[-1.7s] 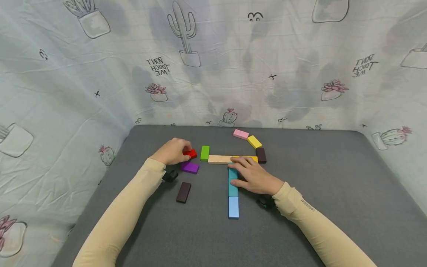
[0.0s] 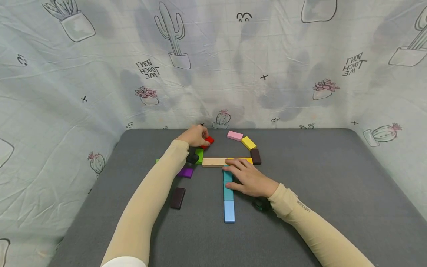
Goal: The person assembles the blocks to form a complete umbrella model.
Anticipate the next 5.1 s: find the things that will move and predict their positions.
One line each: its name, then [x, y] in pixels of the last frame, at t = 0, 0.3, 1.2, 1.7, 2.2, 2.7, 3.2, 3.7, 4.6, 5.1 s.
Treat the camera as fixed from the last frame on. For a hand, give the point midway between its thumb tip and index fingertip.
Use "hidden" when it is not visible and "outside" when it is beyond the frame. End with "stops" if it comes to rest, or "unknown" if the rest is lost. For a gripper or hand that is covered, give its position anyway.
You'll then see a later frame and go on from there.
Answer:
left hand: [206, 142] [206, 142] [206, 143] [206, 142] [206, 142] [204, 144] [204, 145] [204, 145] [186, 148] [168, 162]

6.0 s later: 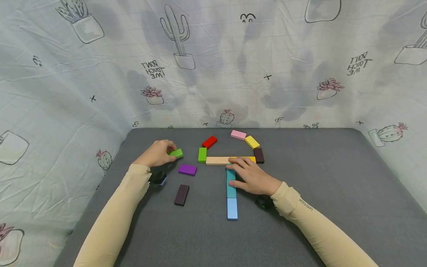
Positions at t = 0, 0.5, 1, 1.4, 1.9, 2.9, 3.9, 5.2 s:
green block: [175, 154] [197, 141] [213, 131] [220, 130] [222, 132] stops
left hand: [174, 155] [195, 142] [213, 132] [219, 130] [222, 132] [223, 135] [219, 127] [184, 169]

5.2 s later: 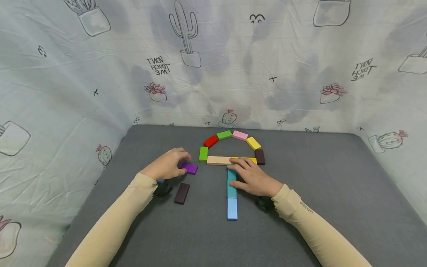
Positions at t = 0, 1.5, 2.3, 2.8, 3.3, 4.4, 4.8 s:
purple block: [189, 168] [211, 212] [226, 230] stops
left hand: [186, 167] [209, 218] [224, 238] [226, 236] [227, 235] [225, 224] [195, 191]

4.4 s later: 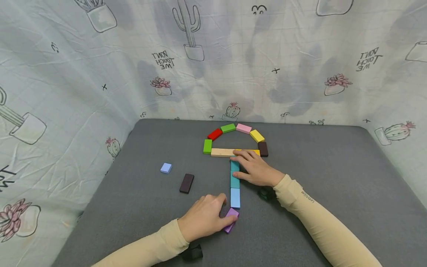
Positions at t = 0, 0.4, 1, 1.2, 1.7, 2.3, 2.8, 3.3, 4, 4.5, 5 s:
dark brown block: [187, 183] [187, 183] [187, 182] [190, 186] [204, 207] [212, 216] stops
left hand: [228, 213] [199, 182] [184, 185] [188, 190] [203, 211] [210, 222] [216, 223] [218, 226] [218, 221] [174, 168] [167, 169]

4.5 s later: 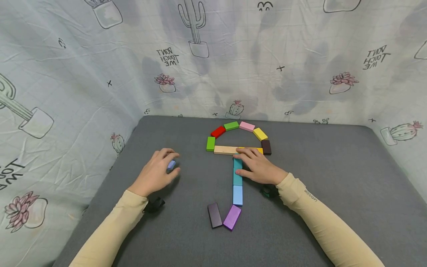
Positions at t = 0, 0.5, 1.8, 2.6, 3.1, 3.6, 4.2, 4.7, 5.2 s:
small light blue square block: [171, 165] [170, 165] [210, 193] [213, 196] stops
left hand: [177, 165] [170, 165] [212, 196] [215, 198] [215, 200] [215, 202] [215, 203] [216, 203] [217, 206]

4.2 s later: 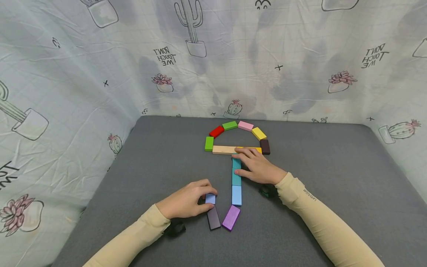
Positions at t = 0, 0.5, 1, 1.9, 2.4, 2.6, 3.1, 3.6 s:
left hand: [214, 203] [215, 204] [216, 206] [219, 210] [216, 193] [216, 177] [223, 153] unknown

